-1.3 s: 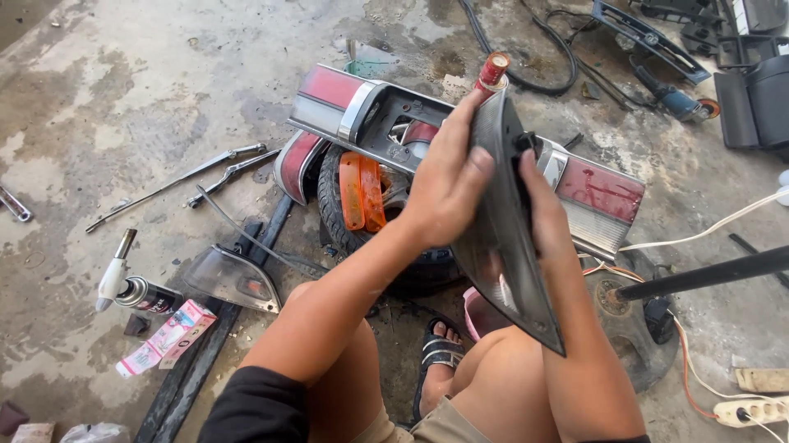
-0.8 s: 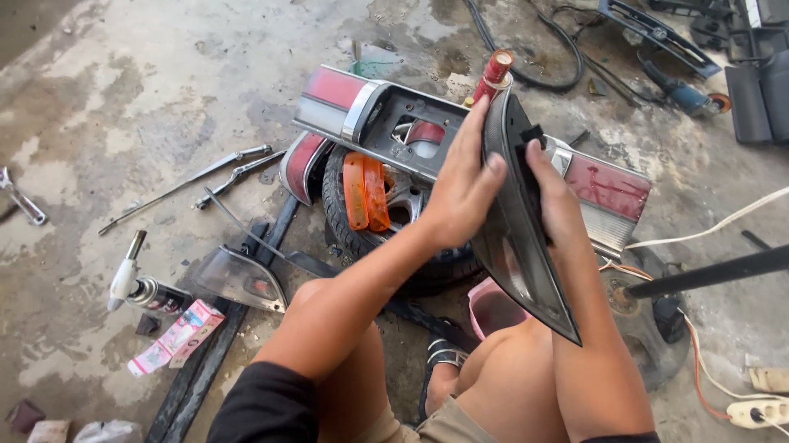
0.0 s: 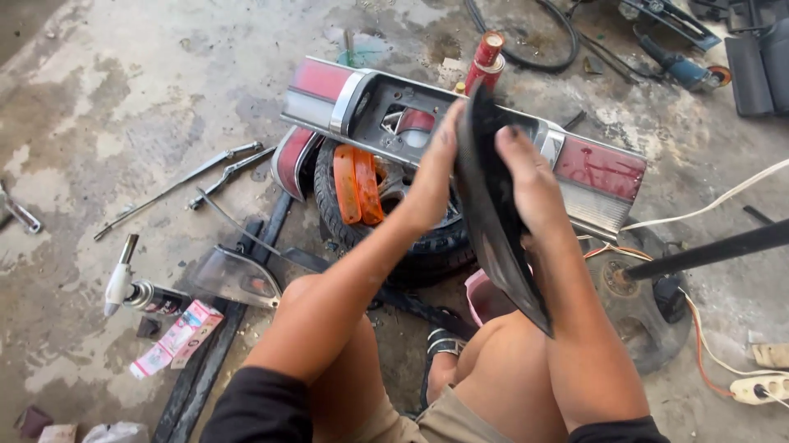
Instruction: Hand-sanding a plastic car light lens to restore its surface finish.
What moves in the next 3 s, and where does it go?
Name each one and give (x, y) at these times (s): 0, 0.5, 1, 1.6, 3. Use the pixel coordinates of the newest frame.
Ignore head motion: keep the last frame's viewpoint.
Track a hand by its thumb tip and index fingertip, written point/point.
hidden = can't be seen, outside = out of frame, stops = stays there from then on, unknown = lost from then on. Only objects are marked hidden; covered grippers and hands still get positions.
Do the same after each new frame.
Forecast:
smoky gray car light lens with black housing: (496, 209) (492, 210) (487, 201) (493, 202) (509, 201)
left hand: (445, 125)/(459, 92) (444, 115)/(465, 80) (447, 110)/(456, 80) (483, 152)/(469, 86) (497, 161)/(477, 91)
right hand: (509, 132)/(504, 127) (508, 122)/(503, 115) (496, 96)/(502, 98) (503, 140)/(491, 129) (546, 120)/(516, 120)

